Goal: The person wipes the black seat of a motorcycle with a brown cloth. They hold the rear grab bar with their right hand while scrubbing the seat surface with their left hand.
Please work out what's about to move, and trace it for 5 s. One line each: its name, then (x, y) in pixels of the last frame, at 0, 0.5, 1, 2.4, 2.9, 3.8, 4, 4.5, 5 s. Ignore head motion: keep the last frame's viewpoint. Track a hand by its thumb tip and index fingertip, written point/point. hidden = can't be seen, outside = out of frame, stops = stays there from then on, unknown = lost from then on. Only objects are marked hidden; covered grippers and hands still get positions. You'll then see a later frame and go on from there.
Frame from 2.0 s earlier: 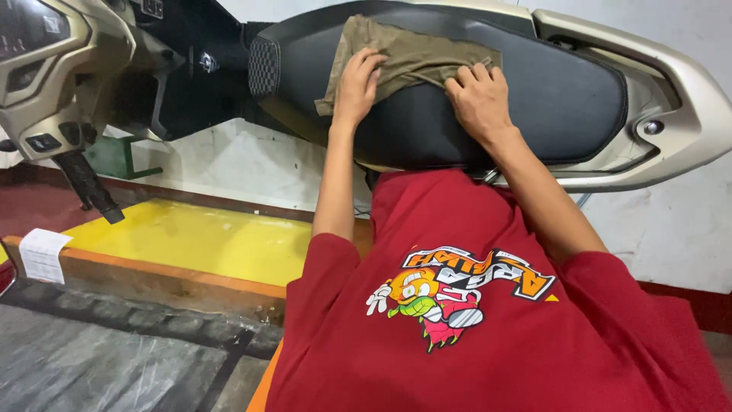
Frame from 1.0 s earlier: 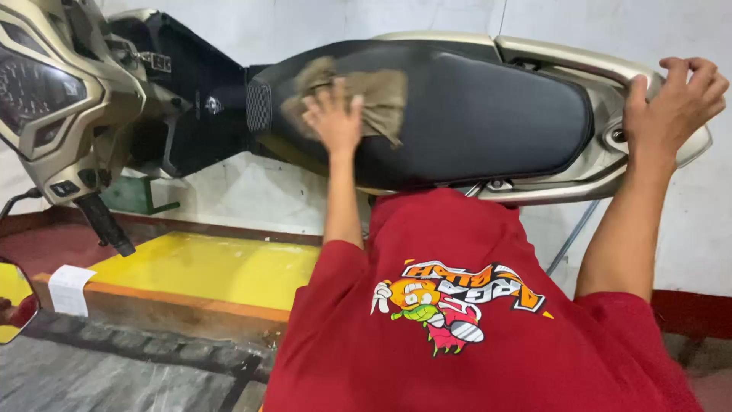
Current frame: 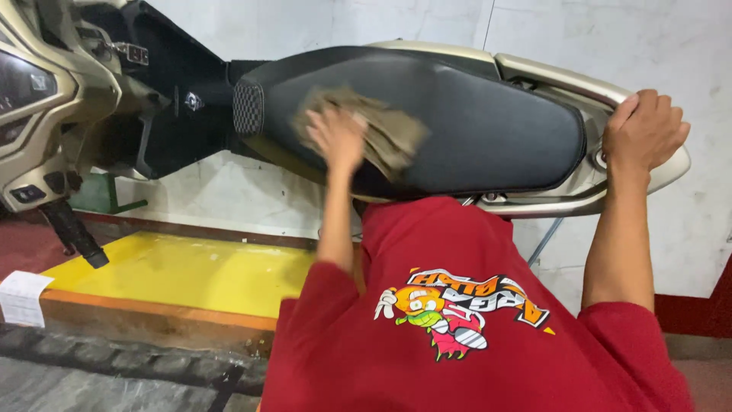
brown cloth: (364, 129) (385, 143) (396, 136) (435, 123) (493, 133) (418, 132) (477, 140) (493, 145) (425, 132)
left hand: (366, 125)/(352, 109) (403, 149)/(379, 122) (441, 171)/(422, 135) (447, 119)/(420, 95) (515, 162)/(500, 121) (480, 130)/(448, 115) (505, 149)/(479, 116) (528, 168)/(505, 129) (487, 161)/(463, 135)
right hand: (635, 112)/(635, 109) (635, 113)/(635, 110) (640, 118)/(638, 116) (575, 92)/(597, 93) (575, 100)/(595, 101) (556, 98)/(578, 96) (557, 99)/(579, 99) (556, 97)/(579, 94) (558, 96)/(582, 92)

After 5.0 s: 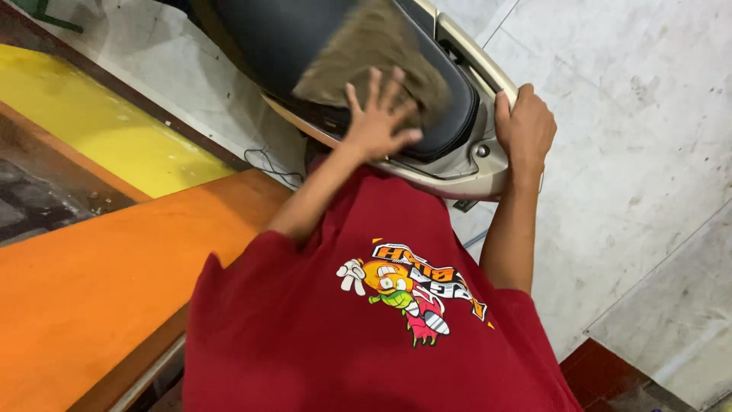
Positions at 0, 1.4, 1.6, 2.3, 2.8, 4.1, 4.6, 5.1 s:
brown cloth: (375, 66) (340, 20) outside outside outside (304, 43) outside outside
left hand: (413, 128)/(408, 97) (342, 38)/(340, 18) (332, 6)/outside (359, 61)/(369, 32) outside (318, 88)/(316, 58) (299, 8)/outside (293, 9)/outside
right hand: (498, 97)/(517, 108) (507, 111)/(524, 117) (516, 116)/(534, 123) (516, 129)/(530, 138) (510, 131)/(526, 142) (501, 133)/(516, 143) (502, 130)/(519, 137) (511, 120)/(525, 128)

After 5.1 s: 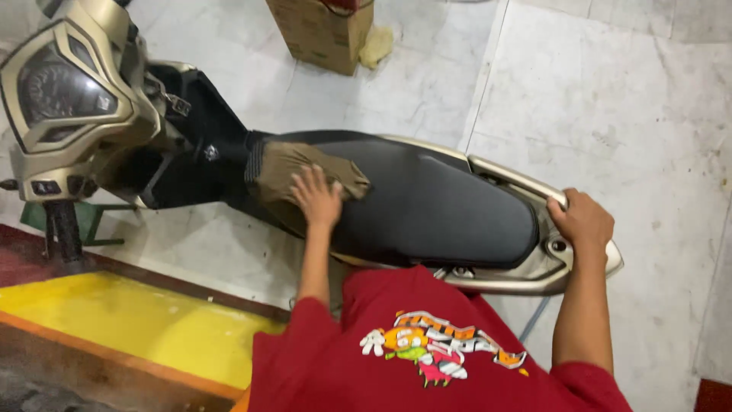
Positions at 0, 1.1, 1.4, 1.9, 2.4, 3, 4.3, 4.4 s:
brown cloth: (304, 174) (329, 154) (409, 210) (388, 188) (365, 189) (395, 195) (406, 202) (402, 202)
left hand: (342, 189)/(318, 170) (351, 173)/(334, 157) (410, 238)/(412, 217) (396, 237)/(394, 216) (389, 223)/(386, 203) (412, 228)/(411, 206) (422, 250)/(414, 221) (400, 221)/(393, 197)
right hand: (553, 199)/(565, 199) (546, 204)/(560, 205) (542, 205)/(556, 204) (576, 236)/(632, 200) (550, 206)/(562, 193) (558, 209)/(562, 213) stops

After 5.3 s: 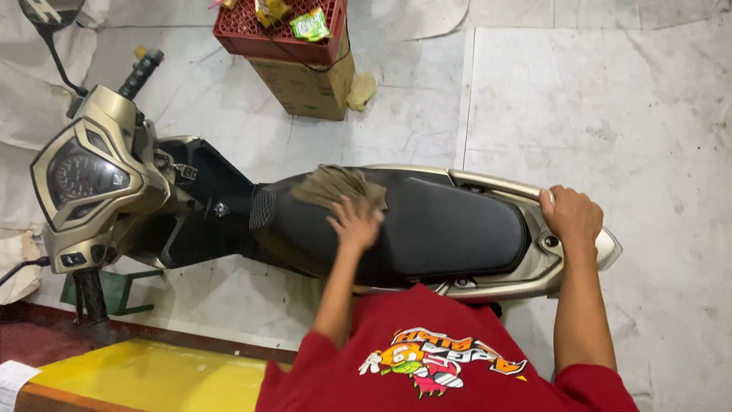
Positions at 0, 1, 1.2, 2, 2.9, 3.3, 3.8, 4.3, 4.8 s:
brown cloth: (341, 190) (325, 192) (327, 184) (381, 218) (423, 216) (468, 231) (444, 214) (397, 219) (375, 225)
left hand: (382, 215)/(361, 195) (330, 201)/(311, 189) (346, 204)/(326, 191) (398, 233)/(378, 201) (414, 228)/(408, 209) (469, 247)/(470, 224) (463, 243)/(460, 217) (429, 236)/(418, 215) (399, 230)/(383, 217)
right hand: (543, 187)/(553, 190) (543, 182)/(552, 187) (542, 180)/(550, 185) (554, 191)/(563, 195) (543, 186)/(552, 193) (528, 184)/(541, 188) (512, 193)/(531, 184) (495, 197)/(495, 179) (495, 198)/(496, 180)

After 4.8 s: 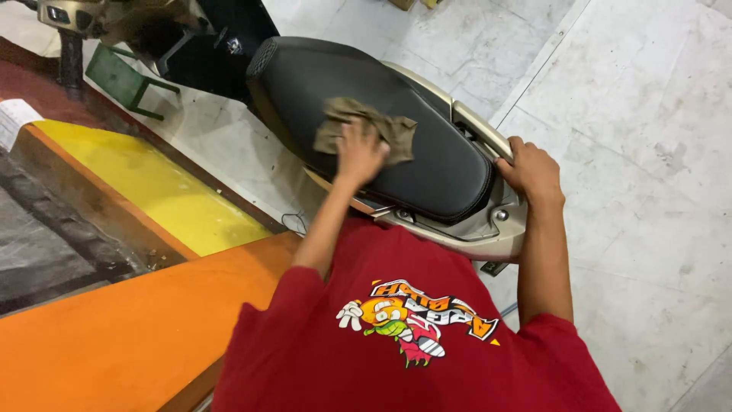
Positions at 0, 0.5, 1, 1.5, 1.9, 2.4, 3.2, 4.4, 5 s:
brown cloth: (366, 130) (363, 120) (380, 143) (397, 159) (425, 163) (375, 138) (387, 155) (359, 111) (377, 83)
left hand: (388, 147)/(379, 126) (378, 135)/(364, 115) (378, 135)/(367, 116) (391, 151)/(386, 130) (420, 188)/(425, 162) (393, 160)/(390, 138) (381, 154)/(379, 128) (361, 112)/(364, 92) (376, 84)/(376, 71)
right hand: (498, 159)/(511, 142) (496, 162)/(509, 147) (499, 162)/(511, 147) (499, 161)/(511, 146) (496, 149)/(522, 105) (497, 151)/(509, 141) (515, 154)/(525, 154) (521, 132)/(530, 148) (526, 133)/(537, 150)

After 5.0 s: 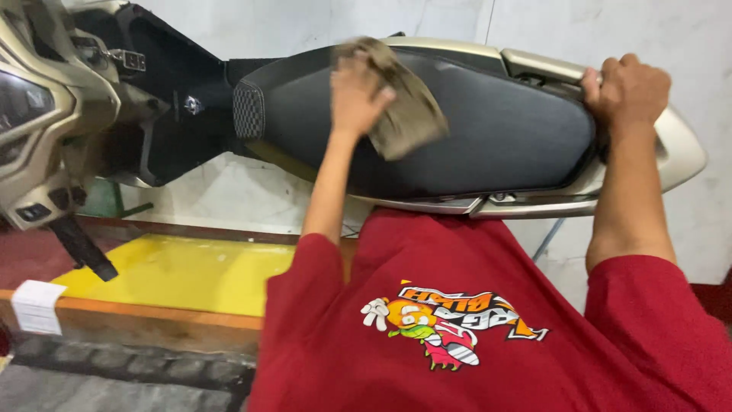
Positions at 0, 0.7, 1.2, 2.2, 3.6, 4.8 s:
brown cloth: (391, 97) (342, 77) (433, 109) (523, 124) (364, 118) (365, 108)
left hand: (393, 101)/(381, 82) (369, 84)/(348, 59) (429, 117)/(408, 89) (502, 165)/(503, 140) (387, 136)/(365, 115) (413, 146)/(386, 121)
right hand: (591, 75)/(607, 85) (596, 78)/(611, 89) (598, 76)/(615, 80) (604, 69)/(617, 73) (603, 58)/(619, 71) (604, 64)/(620, 76)

